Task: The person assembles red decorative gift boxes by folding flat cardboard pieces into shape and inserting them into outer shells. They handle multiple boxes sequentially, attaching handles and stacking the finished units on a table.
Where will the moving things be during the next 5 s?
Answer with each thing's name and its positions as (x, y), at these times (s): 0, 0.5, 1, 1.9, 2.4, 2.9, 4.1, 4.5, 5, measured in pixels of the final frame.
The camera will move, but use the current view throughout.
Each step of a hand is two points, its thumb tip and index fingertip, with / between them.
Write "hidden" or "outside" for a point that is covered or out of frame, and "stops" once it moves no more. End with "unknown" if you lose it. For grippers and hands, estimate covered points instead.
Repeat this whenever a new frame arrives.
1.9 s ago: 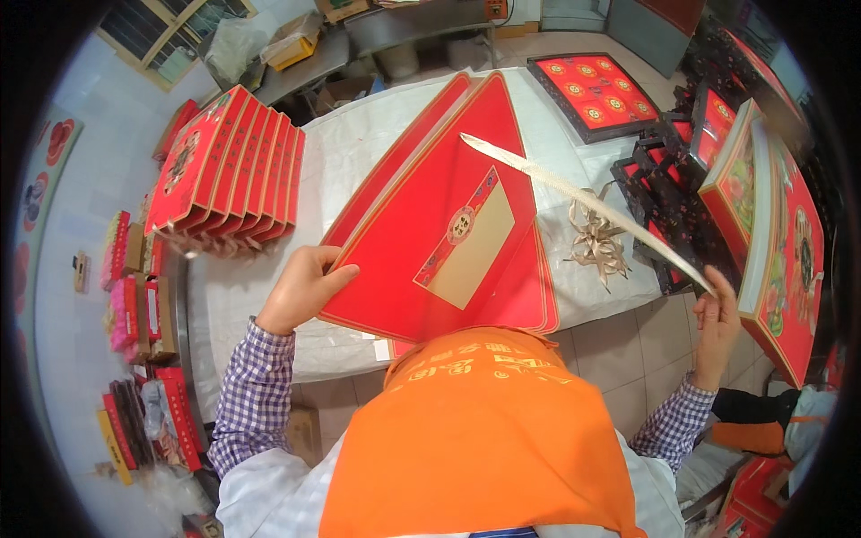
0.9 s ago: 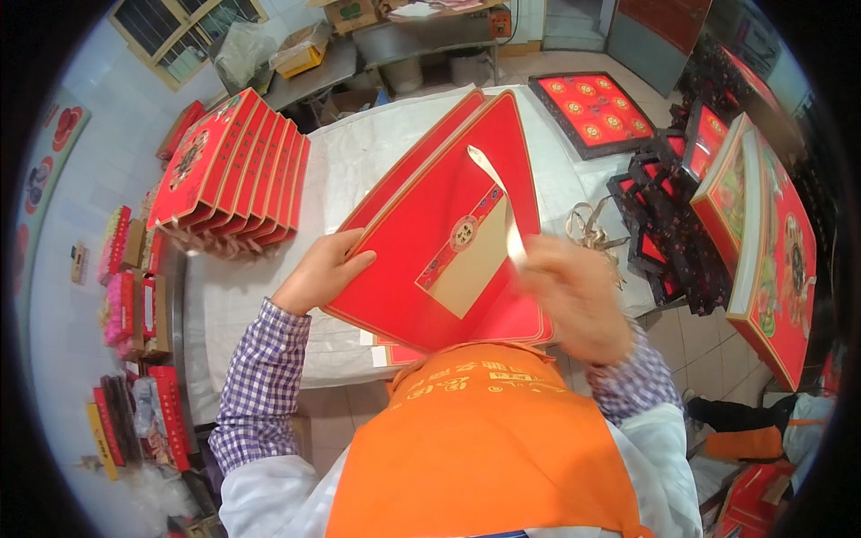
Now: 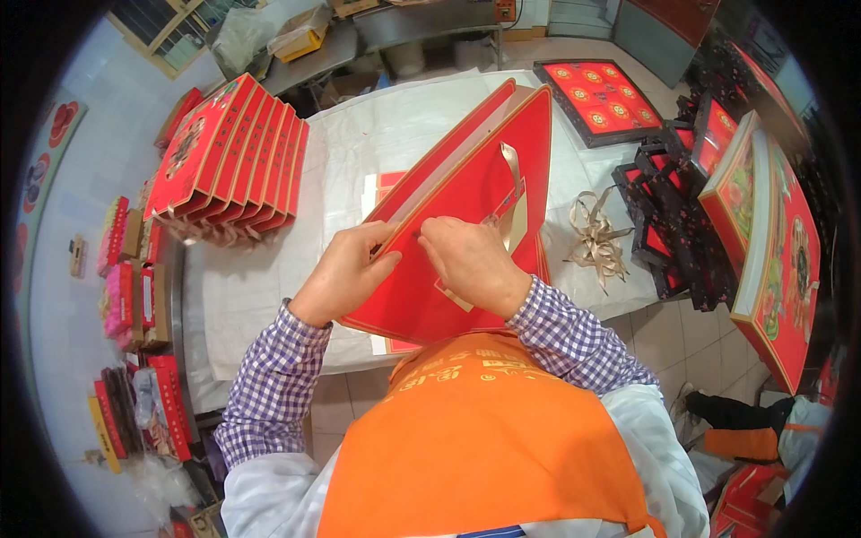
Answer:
red decorated cardboard gift bag: (460, 202) (462, 203) (461, 205) (447, 204) (462, 201) (460, 194) (446, 207) (435, 211) (397, 206)
gold ribbon handle: (519, 199) (515, 198) (510, 201) (496, 197) (495, 200) (508, 197) (508, 180) (467, 252) (356, 100)
left hand: (396, 256)/(403, 235) (398, 258)/(409, 235) (418, 269)/(425, 239) (415, 235)/(419, 244) (428, 237)/(433, 236) (444, 275)/(445, 240) (450, 251)/(456, 235) (362, 229)/(413, 207) (289, 190)/(294, 179)
right hand: (425, 243)/(437, 242) (427, 245)/(434, 245) (432, 250)/(440, 252) (459, 246)/(451, 230) (475, 242)/(460, 240) (480, 248)/(463, 215) (482, 248)/(470, 238) (486, 233)/(452, 224) (572, 173)/(573, 172)

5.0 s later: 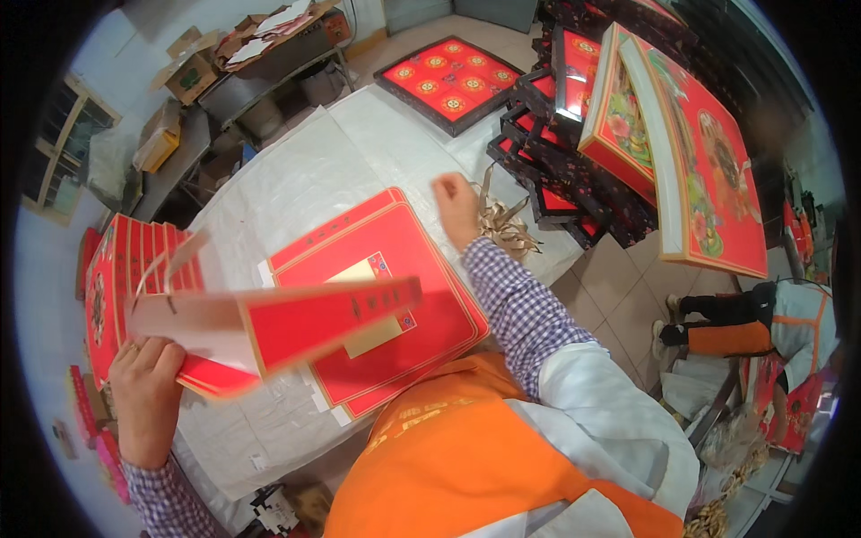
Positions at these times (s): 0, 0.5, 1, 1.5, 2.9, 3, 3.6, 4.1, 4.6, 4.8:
red decorated cardboard gift bag: (262, 330) (277, 286) (322, 286) (303, 284) (294, 291) (294, 290) (298, 293) (305, 294) (320, 282) (336, 277)
gold ribbon handle: hidden (482, 227) (450, 259) hidden (253, 234) (254, 233) (255, 231) hidden hidden hidden
left hand: (174, 365)/(171, 355) (235, 292)/(226, 300) (250, 239)/(249, 237) (237, 275)/(235, 263) (238, 250)/(244, 243) (239, 250)/(244, 242) (246, 247)/(248, 235) (253, 240)/(259, 225) (272, 217)/(282, 211) (285, 210)/(294, 208)
right hand: (435, 184)/(436, 182) (478, 227)/(477, 225) (463, 260)/(468, 259) (442, 246)/(446, 245) (257, 232)/(265, 224) (257, 231)/(265, 223) (268, 229)/(268, 222) (269, 228)/(271, 222) (282, 204)/(286, 196) (295, 198)/(301, 190)

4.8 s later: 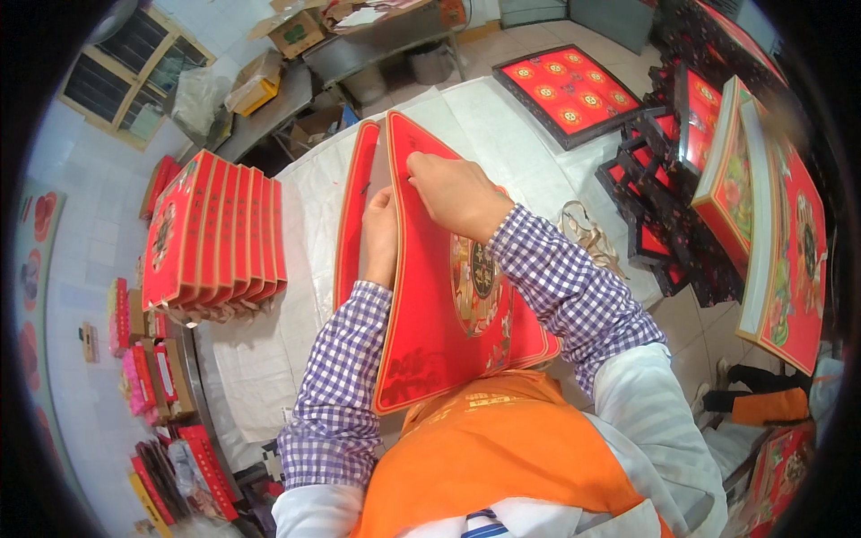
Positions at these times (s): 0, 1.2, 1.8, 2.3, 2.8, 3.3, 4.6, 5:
red decorated cardboard gift bag: (437, 269) (411, 275) (446, 270) (392, 258) (374, 274) (385, 275) (403, 296) (374, 296)
gold ribbon handle: hidden (342, 202) (417, 204) (481, 196) (516, 219) (553, 216) (471, 278) (429, 258)
left hand: (396, 188)/(405, 188) (327, 196)/(338, 199) (410, 230)/(411, 226) (357, 270)/(348, 284) (349, 299)/(334, 313) (336, 322)/(332, 326) (359, 333)/(364, 336) (350, 326)/(359, 329)
right hand: (415, 181)/(423, 174) (366, 201)/(348, 189) (424, 214)/(414, 193) (536, 218)/(533, 222) (656, 265)/(651, 275) (704, 257)/(695, 249) (507, 296)/(489, 281) (395, 317)/(383, 304)

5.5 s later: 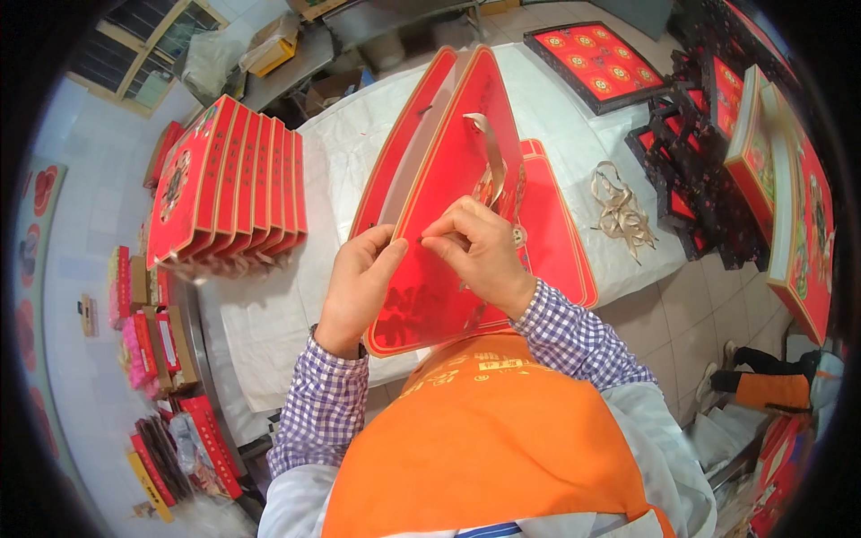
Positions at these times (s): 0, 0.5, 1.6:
left hand: (404, 242)/(414, 240) (404, 244)/(410, 238) (424, 235)/(435, 226)
right hand: (431, 239)/(436, 234) (428, 245)/(439, 236) (450, 234)/(450, 218)

